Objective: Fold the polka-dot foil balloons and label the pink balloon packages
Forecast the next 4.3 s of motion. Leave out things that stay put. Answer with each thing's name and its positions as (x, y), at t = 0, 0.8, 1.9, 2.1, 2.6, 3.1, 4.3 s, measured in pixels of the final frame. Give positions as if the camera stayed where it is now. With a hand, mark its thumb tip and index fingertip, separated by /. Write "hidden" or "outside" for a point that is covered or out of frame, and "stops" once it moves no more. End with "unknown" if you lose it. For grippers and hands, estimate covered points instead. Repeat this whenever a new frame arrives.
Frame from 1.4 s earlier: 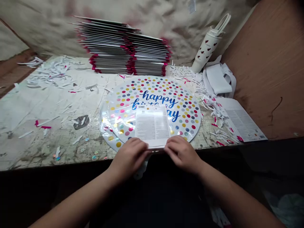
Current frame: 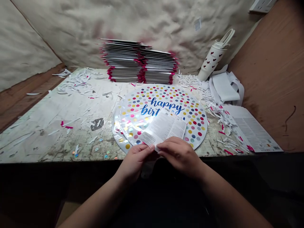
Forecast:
pink and white balloon package: (164, 130) (171, 138) (127, 30) (123, 32) hidden hidden hidden
polka-dot foil birthday balloon: (165, 106) (165, 106) (165, 106) (162, 111) (161, 112) (161, 107) (158, 101)
left hand: (156, 146)/(158, 153) (160, 139)/(160, 146) (130, 44)/(136, 40) unknown
right hand: (162, 152)/(157, 149) (172, 155)/(171, 159) (187, 136)/(184, 126) (178, 149)/(170, 145) (170, 149)/(173, 144) (175, 128)/(177, 136) (191, 102)/(194, 107)

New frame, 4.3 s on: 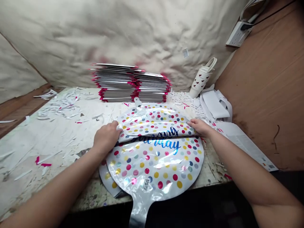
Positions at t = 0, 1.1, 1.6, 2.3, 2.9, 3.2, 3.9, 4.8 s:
polka-dot foil birthday balloon: (154, 124) (156, 128) (154, 127) (136, 122) (184, 95) (249, 85) (157, 159) (156, 153)
left hand: (124, 130)/(121, 128) (154, 149)/(146, 135) (166, 155)/(161, 139) (112, 146)/(114, 147) (135, 156)/(128, 137) (132, 151)/(124, 133) (133, 119)/(139, 133) (124, 114)/(127, 113)
right hand: (187, 123)/(190, 127) (190, 145)/(191, 135) (164, 124)/(172, 108) (130, 149)/(129, 140) (208, 100)/(204, 98) (268, 104)/(265, 102) (178, 174)/(167, 169) (166, 174)/(165, 175)

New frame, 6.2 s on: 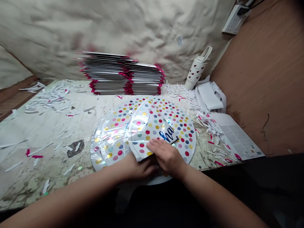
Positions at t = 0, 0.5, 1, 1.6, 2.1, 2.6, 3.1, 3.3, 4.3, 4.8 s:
polka-dot foil birthday balloon: (152, 132) (147, 137) (145, 139) (149, 146) (147, 146) (149, 148) (148, 151) (146, 151) (139, 155) (150, 133)
left hand: (156, 155)/(157, 156) (126, 184)/(131, 177) (155, 163)/(157, 165) (145, 131)/(150, 121) (128, 120)/(124, 112) (162, 140)/(165, 127) (153, 144)/(155, 130) (136, 142)/(139, 128) (113, 163)/(121, 153) (140, 149)/(141, 141)
right hand: (158, 152)/(147, 146) (151, 163)/(144, 161) (163, 156)/(155, 153) (171, 152)/(161, 152) (171, 153)/(160, 152) (171, 156)/(163, 157) (171, 156)/(164, 158) (173, 154)/(166, 156) (174, 153)/(174, 154) (180, 120)/(181, 120)

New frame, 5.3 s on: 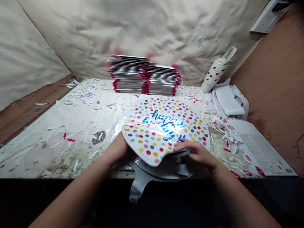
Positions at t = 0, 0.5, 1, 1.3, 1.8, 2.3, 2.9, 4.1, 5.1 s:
polka-dot foil birthday balloon: (154, 141) (160, 150) (157, 141) (148, 143) (154, 143) (162, 148) (169, 154) (163, 131) (181, 140)
pink and white balloon package: (262, 149) (262, 149) (262, 149) (262, 149) (262, 149) (262, 149) (262, 149) (262, 149) (174, 164)
right hand: (182, 151)/(177, 148) (186, 161)/(179, 142) (182, 151)/(176, 154) (169, 129)/(170, 135) (164, 140)/(159, 132) (176, 158)/(175, 144) (178, 155)/(173, 155) (271, 177)/(266, 154) (188, 139)/(185, 136)

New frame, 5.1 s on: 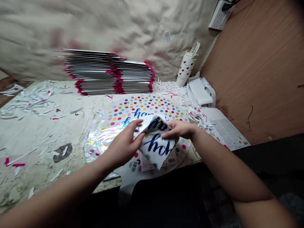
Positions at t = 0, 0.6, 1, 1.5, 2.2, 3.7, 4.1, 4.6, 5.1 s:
polka-dot foil birthday balloon: (157, 138) (169, 124) (166, 132) (164, 133) hidden hidden hidden hidden hidden
pink and white balloon package: (159, 161) (137, 163) (139, 165) (141, 167) (147, 151) (162, 151) (157, 141) (153, 138) (143, 143)
left hand: (149, 138)/(151, 132) (141, 152)/(143, 156) (149, 139)/(151, 139) (150, 142)/(151, 142) (145, 132)/(148, 132) (151, 149)/(149, 157) (151, 147)/(149, 150) (141, 147)/(140, 151) (128, 171)/(136, 167)
right hand: (163, 135)/(162, 133) (173, 124)/(174, 123) (168, 133)/(169, 133) (159, 128)/(162, 129) (159, 138)/(158, 127) (168, 139)/(163, 139) (163, 150)/(163, 128) (183, 169)/(178, 141) (159, 164)/(150, 160)

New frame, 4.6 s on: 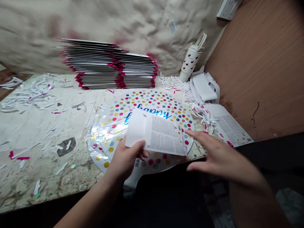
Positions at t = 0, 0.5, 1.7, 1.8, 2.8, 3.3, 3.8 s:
pink and white balloon package: (157, 133) (146, 138) (141, 128) (143, 128) (170, 146) (106, 34) (92, 32)
left hand: (146, 142)/(145, 146) (133, 166)/(142, 161) (135, 143)/(134, 146) (135, 142)/(133, 143) (149, 131)/(149, 139) (86, 51)/(89, 42) (138, 104)/(140, 107)
right hand: (188, 164)/(184, 136) (164, 159)/(155, 155) (144, 151)/(139, 145) (144, 151)/(140, 145) (180, 136)/(179, 119) (188, 100)/(189, 94) (170, 164)/(160, 154)

